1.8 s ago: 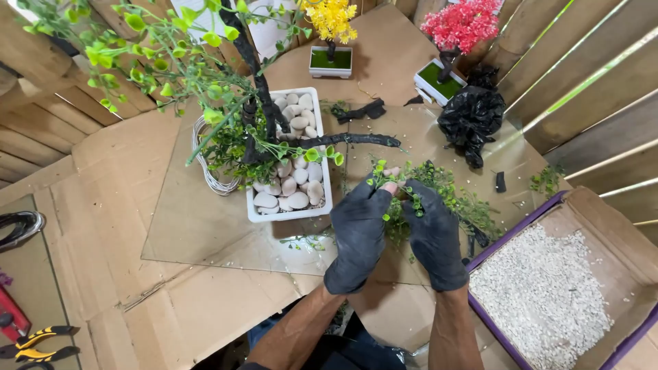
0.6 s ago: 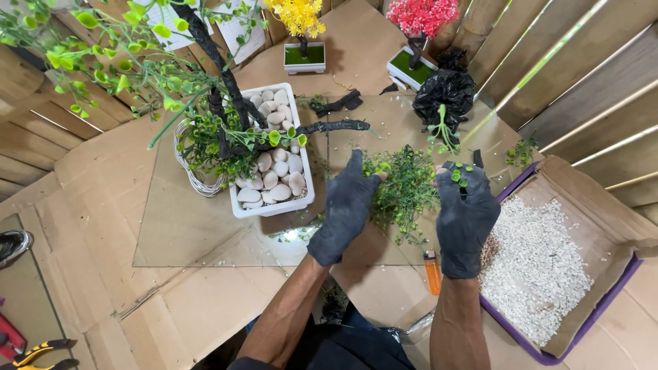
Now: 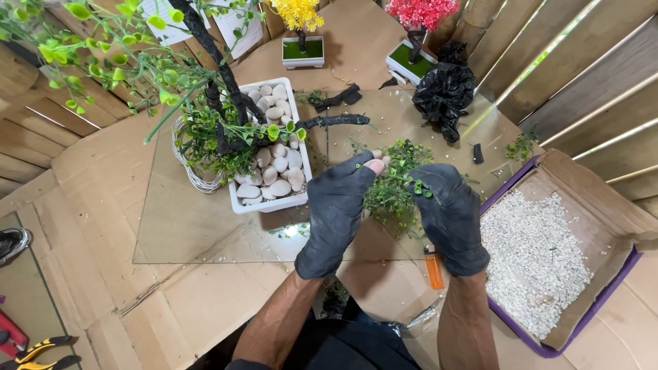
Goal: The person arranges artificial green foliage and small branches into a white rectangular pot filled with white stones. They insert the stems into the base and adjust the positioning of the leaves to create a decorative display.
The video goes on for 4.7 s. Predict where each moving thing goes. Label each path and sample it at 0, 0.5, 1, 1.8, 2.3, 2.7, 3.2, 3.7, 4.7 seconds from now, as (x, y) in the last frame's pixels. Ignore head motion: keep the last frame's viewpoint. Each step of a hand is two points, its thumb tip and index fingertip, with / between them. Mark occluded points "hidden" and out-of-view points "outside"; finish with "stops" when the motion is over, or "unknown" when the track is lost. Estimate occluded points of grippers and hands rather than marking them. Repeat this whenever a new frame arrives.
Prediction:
green sprig with round leaves: (419, 187) (393, 182) (381, 181) (381, 181) (357, 183) (347, 175) (288, 172) (283, 172) (302, 134)
left hand: (386, 172)/(379, 149) (372, 171)/(366, 160) (330, 166)/(324, 158) (378, 232)/(340, 187) (337, 226)/(324, 202) (295, 210)/(300, 208) (276, 191)/(281, 194) (265, 187)/(272, 197) (239, 159)/(223, 139)
right hand: (404, 185)/(411, 170) (400, 186)/(395, 168) (413, 183)/(428, 158) (380, 224)/(360, 214) (331, 204)/(311, 210) (306, 200)/(307, 188) (284, 205)/(283, 195) (251, 184)/(255, 190) (263, 134)/(263, 135)

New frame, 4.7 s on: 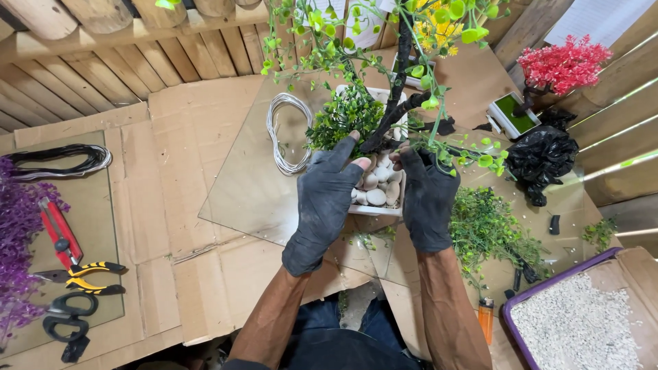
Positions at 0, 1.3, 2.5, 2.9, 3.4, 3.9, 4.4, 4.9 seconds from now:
green sprig with round leaves: (452, 159) (444, 153) (432, 151) (433, 150) (428, 162) (427, 163) (423, 166) (427, 161)
left hand: (367, 160)/(354, 135) (377, 152)/(372, 140) (379, 152)/(372, 150) (377, 148)/(370, 155) (380, 152)/(373, 160) (378, 151)/(372, 162) (379, 154)/(376, 159) (375, 156)/(372, 146)
right hand: (404, 145)/(400, 145) (399, 142)/(411, 124) (434, 158)/(426, 143) (418, 164)/(428, 152) (386, 169)/(390, 154) (397, 161)/(399, 148) (397, 157)/(398, 143) (384, 157)/(393, 147)

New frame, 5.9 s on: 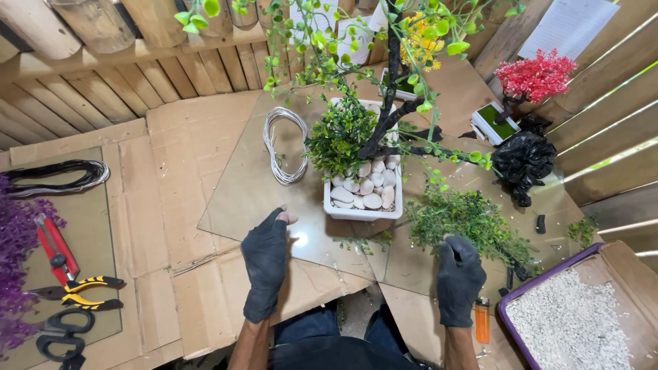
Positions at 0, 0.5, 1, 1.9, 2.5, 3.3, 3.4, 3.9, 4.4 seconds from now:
left hand: (284, 218)/(283, 206) (286, 239)/(285, 229) stops
right hand: (447, 244)/(444, 243) (430, 252)/(430, 249) (427, 252)/(430, 245) stops

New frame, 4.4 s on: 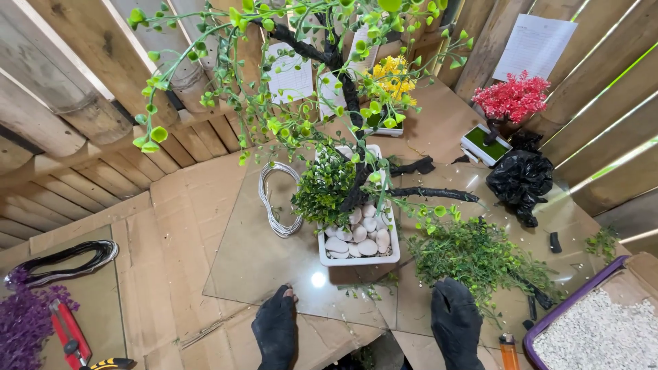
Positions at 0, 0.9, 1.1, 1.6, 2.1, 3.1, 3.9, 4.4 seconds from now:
thin green sprig with small leaves: hidden hidden hidden hidden (434, 216) (501, 214) (498, 238) (518, 231)
left hand: (289, 294)/(288, 287) (288, 295)/(289, 288) (287, 293)/(296, 295) (296, 292)/(294, 288) (296, 294)/(292, 289) (295, 304)/(293, 306) (460, 251)/(457, 268) (451, 250)/(426, 236)
right hand: (436, 293)/(440, 282) (436, 296)/(440, 282) (438, 293)/(441, 285) (458, 236)/(462, 229) (426, 212)/(426, 215) (513, 208)/(509, 204) (502, 228)/(501, 228) (545, 231)/(547, 226)

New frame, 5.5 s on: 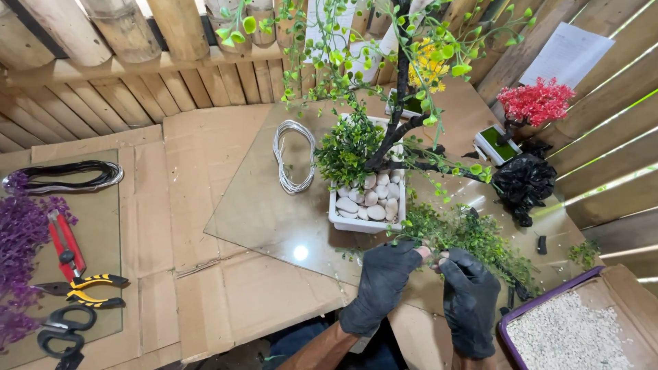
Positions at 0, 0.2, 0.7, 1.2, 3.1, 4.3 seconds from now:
thin green sprig with small leaves: (422, 250) (412, 249) (409, 247) (400, 261) (303, 254) (271, 212)
left hand: (417, 263)/(424, 251) (411, 265)/(417, 251) (414, 275)/(419, 257) (430, 288)/(424, 265) (291, 267)/(293, 258) (292, 231)/(300, 228)
right hand: (444, 262)/(448, 252) (438, 271)/(440, 264) (435, 272)/(435, 263) (435, 271)/(433, 264) (406, 261)/(411, 260) (410, 264)/(416, 262)

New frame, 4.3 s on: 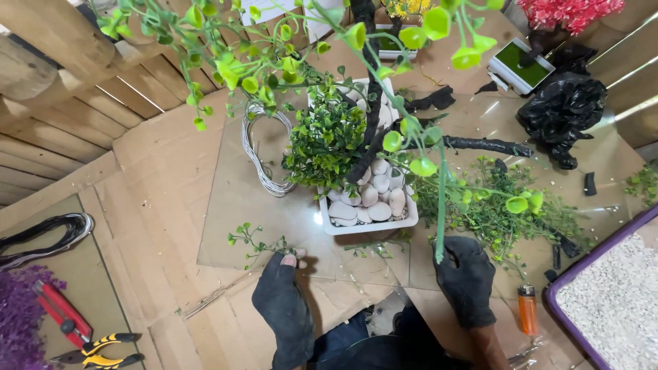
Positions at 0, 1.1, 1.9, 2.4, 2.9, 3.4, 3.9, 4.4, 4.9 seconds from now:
thin green sprig with small leaves: (259, 243) (305, 134) (246, 176) hidden hidden hidden hidden hidden hidden
long green sprig with bright round leaves: hidden hidden hidden (507, 267) (588, 319) (582, 301) outside outside outside
left hand: (289, 258)/(299, 250) (330, 156)/(331, 149) (304, 219)/(335, 210) (430, 293)/(435, 276) (469, 322)/(475, 295) (460, 323)/(461, 305) (411, 300)/(404, 276) (397, 176)/(375, 129) (417, 141)/(402, 121)
right hand: (437, 247)/(443, 243) (442, 249)/(447, 243) (444, 252)/(449, 247) (437, 303)/(431, 271) (518, 337)/(501, 313) (470, 302)/(468, 285) (602, 326)/(599, 322) outside (511, 102)/(505, 90)

